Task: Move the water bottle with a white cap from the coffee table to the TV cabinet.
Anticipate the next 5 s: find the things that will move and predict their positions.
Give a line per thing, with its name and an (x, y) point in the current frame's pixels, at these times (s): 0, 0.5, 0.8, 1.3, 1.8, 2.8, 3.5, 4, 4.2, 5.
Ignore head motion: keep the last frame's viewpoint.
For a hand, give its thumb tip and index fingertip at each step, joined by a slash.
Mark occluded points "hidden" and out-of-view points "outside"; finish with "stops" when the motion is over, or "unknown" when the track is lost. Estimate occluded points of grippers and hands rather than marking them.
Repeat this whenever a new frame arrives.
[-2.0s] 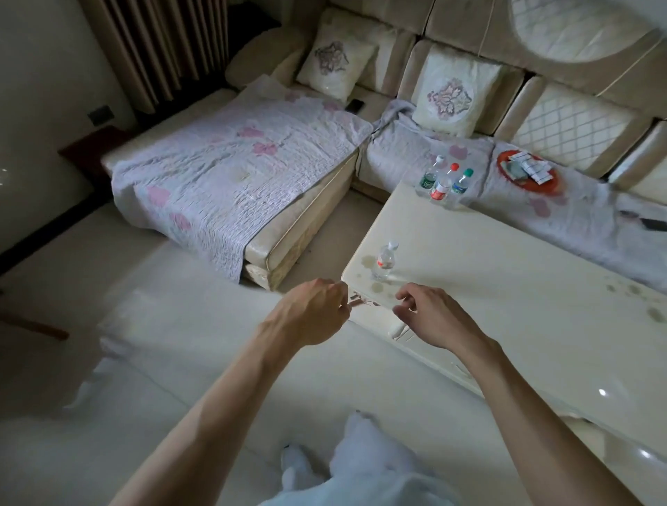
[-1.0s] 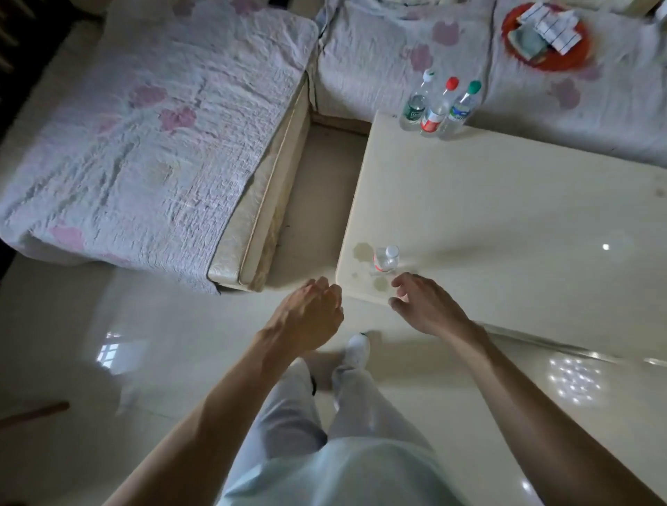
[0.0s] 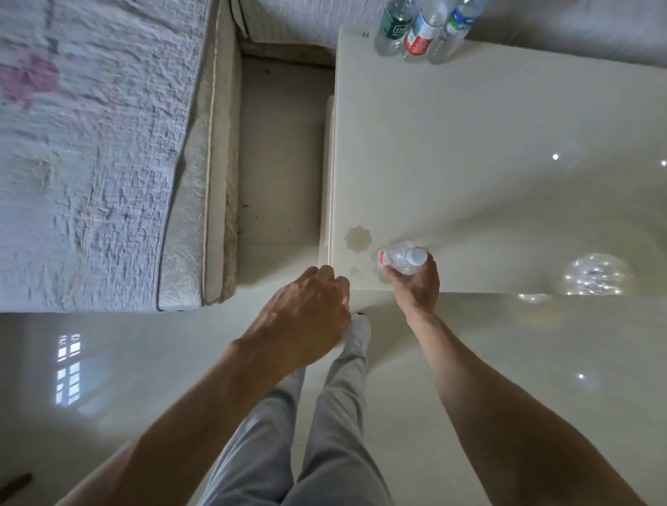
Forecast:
water bottle with white cap and red label: (401, 258) (491, 355) (654, 450) outside outside outside outside outside outside outside
left hand: (350, 291)/(348, 285) (409, 359)/(430, 294) (550, 475)/(604, 394) outside outside outside outside outside outside outside
right hand: (381, 264)/(407, 252) (473, 379)/(541, 343) outside outside outside outside outside outside outside outside

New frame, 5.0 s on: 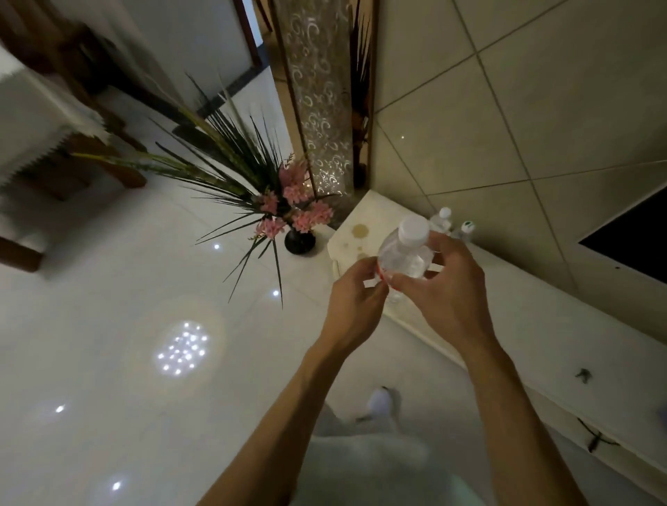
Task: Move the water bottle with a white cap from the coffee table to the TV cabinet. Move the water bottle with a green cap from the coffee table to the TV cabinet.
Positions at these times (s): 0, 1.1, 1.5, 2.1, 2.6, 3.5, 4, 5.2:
water bottle with white cap and red label: (403, 257) (418, 233) (420, 241) (430, 238) (430, 238) (430, 238) (430, 238) hidden
left hand: (388, 270)/(387, 255) (401, 234)/(406, 237) (403, 243)/(410, 242) (410, 232)/(417, 231) (440, 170)/(445, 178) (471, 215)/(470, 216) (515, 473)/(530, 463) unknown
right hand: (385, 270)/(418, 229) (406, 227)/(427, 222) (411, 239)/(430, 234) (426, 236)/(443, 229) (473, 196)/(475, 199) (482, 255)/(487, 265) outside unknown

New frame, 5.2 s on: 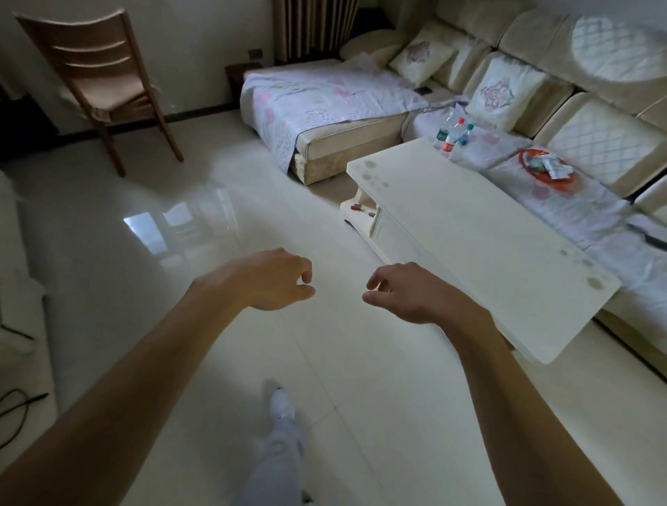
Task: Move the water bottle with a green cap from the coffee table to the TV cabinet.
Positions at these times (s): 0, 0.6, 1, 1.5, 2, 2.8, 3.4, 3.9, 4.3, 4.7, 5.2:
left hand: (316, 286)/(311, 279) (306, 143)/(301, 147) (344, 116)/(338, 119) (346, 81)/(340, 86) (317, 50)/(315, 55) (342, 22)/(340, 28) (383, 25)/(382, 30) (411, 24)/(409, 30) (437, 33)/(435, 39) (455, 46)/(454, 51) (454, 81)/(454, 88)
right hand: (362, 293)/(368, 287) (339, 156)/(346, 159) (370, 114)/(373, 118) (364, 76)/(366, 80) (341, 53)/(344, 58) (360, 28)/(363, 34) (393, 37)/(396, 46) (421, 34)/(424, 41) (443, 44)/(444, 53) (459, 58)/(459, 65) (451, 99)/(458, 109)

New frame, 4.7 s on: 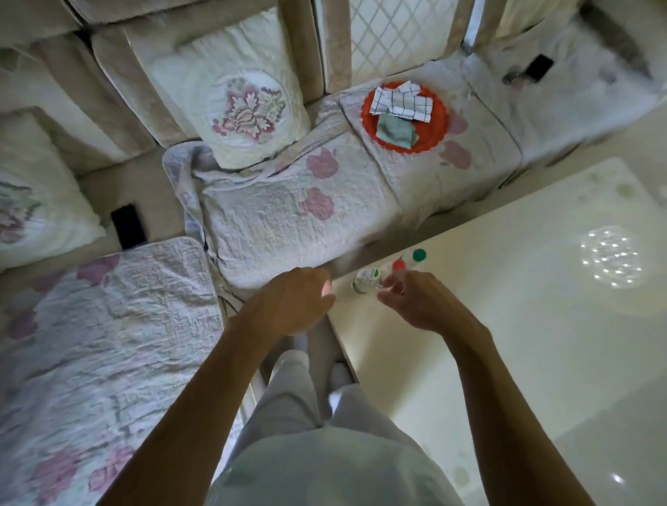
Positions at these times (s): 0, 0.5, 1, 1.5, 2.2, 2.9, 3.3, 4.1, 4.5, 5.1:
water bottle with green-and-white cap and green label: (367, 280) (367, 280) (366, 281) (390, 292) (548, 386) outside outside outside outside hidden
left hand: (334, 293)/(327, 287) (336, 269)/(338, 264) (334, 268)/(333, 270) (337, 255)/(335, 258) (512, 366)/(502, 361) outside/(596, 500) outside outside outside unknown
right hand: (379, 291)/(384, 289) (351, 273)/(375, 263) (356, 272)/(377, 273) (382, 284)/(406, 284) (577, 401)/(602, 392) outside outside unknown

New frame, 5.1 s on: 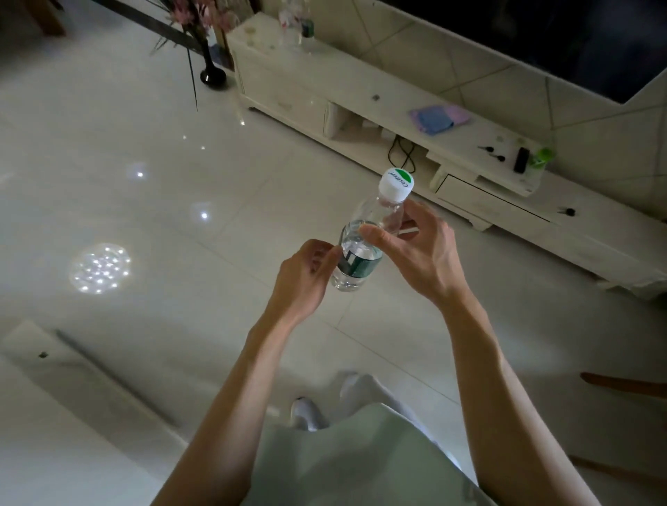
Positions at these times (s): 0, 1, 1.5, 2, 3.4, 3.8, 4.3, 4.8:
water bottle with green-and-white cap and green label: (369, 232) (338, 50) outside outside outside (302, 10) (298, 23) (301, 24)
left hand: (339, 246)/(337, 254) (323, 51)/(324, 65) outside outside outside (297, 14)/(294, 23) (294, 17)/(299, 22) outside/(297, 3)
right hand: (366, 224)/(381, 219) (337, 23)/(345, 28) outside outside outside (296, 0)/outside (295, 13)/(304, 13) outside/(306, 1)

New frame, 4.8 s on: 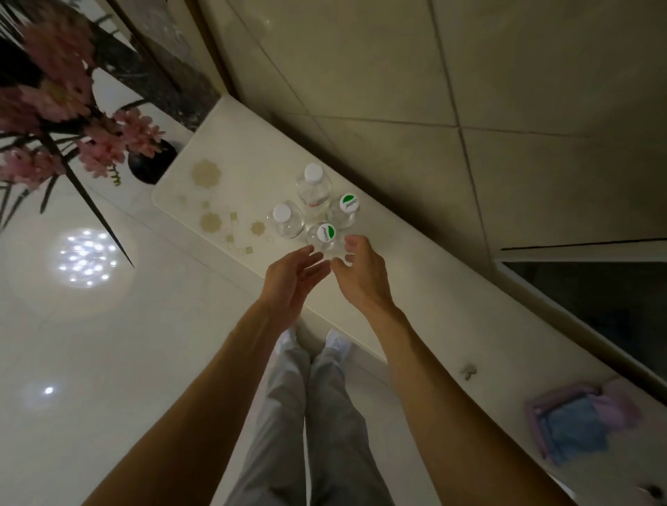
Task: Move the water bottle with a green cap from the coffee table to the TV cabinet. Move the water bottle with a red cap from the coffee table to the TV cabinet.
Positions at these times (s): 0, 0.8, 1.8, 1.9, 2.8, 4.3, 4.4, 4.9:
left hand: (310, 255)/(317, 252) (382, 288)/(364, 279) outside outside outside unknown
right hand: (329, 258)/(344, 238) (492, 295)/(493, 251) outside outside outside unknown

